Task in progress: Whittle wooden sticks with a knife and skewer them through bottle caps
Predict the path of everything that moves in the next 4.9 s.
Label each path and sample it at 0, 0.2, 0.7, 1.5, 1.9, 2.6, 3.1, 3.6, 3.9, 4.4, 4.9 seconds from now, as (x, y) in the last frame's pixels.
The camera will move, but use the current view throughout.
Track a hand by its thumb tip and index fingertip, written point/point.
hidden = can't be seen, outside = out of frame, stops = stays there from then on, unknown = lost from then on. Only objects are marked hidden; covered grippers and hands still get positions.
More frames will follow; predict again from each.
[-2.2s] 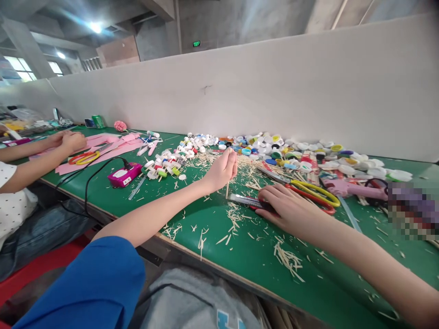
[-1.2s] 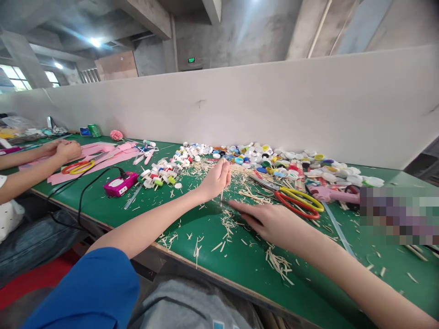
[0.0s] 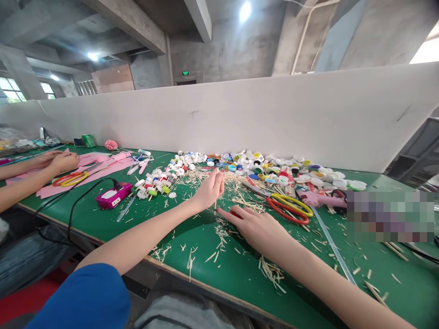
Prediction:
right hand: (247, 223)/(220, 210) (246, 221)/(220, 208) (242, 216)/(219, 204) (251, 225)/(220, 211) (251, 223)/(218, 207) (249, 229)/(220, 212) (250, 223)/(218, 206) (246, 225)/(219, 211) (251, 223)/(220, 206) (244, 219)/(217, 204) (241, 217)/(217, 205)

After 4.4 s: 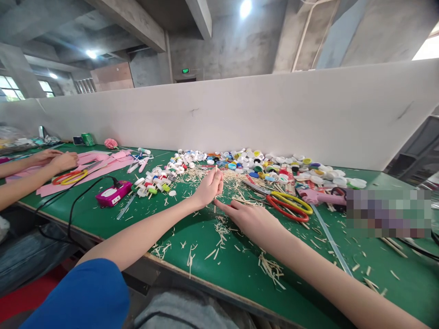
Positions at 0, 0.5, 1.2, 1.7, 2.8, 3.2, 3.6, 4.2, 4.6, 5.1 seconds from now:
right hand: (244, 216)/(217, 202) (241, 214)/(217, 203) (239, 213)/(220, 204) (237, 216)/(216, 204) (235, 219)/(215, 208) (243, 215)/(219, 205) (237, 215)/(216, 205) (243, 220)/(222, 210) (241, 216)/(217, 205) (234, 217)/(216, 207)

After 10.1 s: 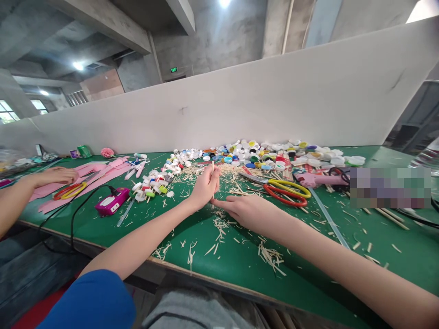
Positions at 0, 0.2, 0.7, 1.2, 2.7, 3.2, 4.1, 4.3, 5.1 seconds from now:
right hand: (231, 209)/(213, 202) (230, 210)/(214, 203) (236, 213)/(217, 206) (241, 209)/(217, 199) (232, 212)/(214, 206) (232, 206)/(215, 196) (237, 208)/(216, 198) (234, 207)/(215, 197) (231, 213)/(214, 205)

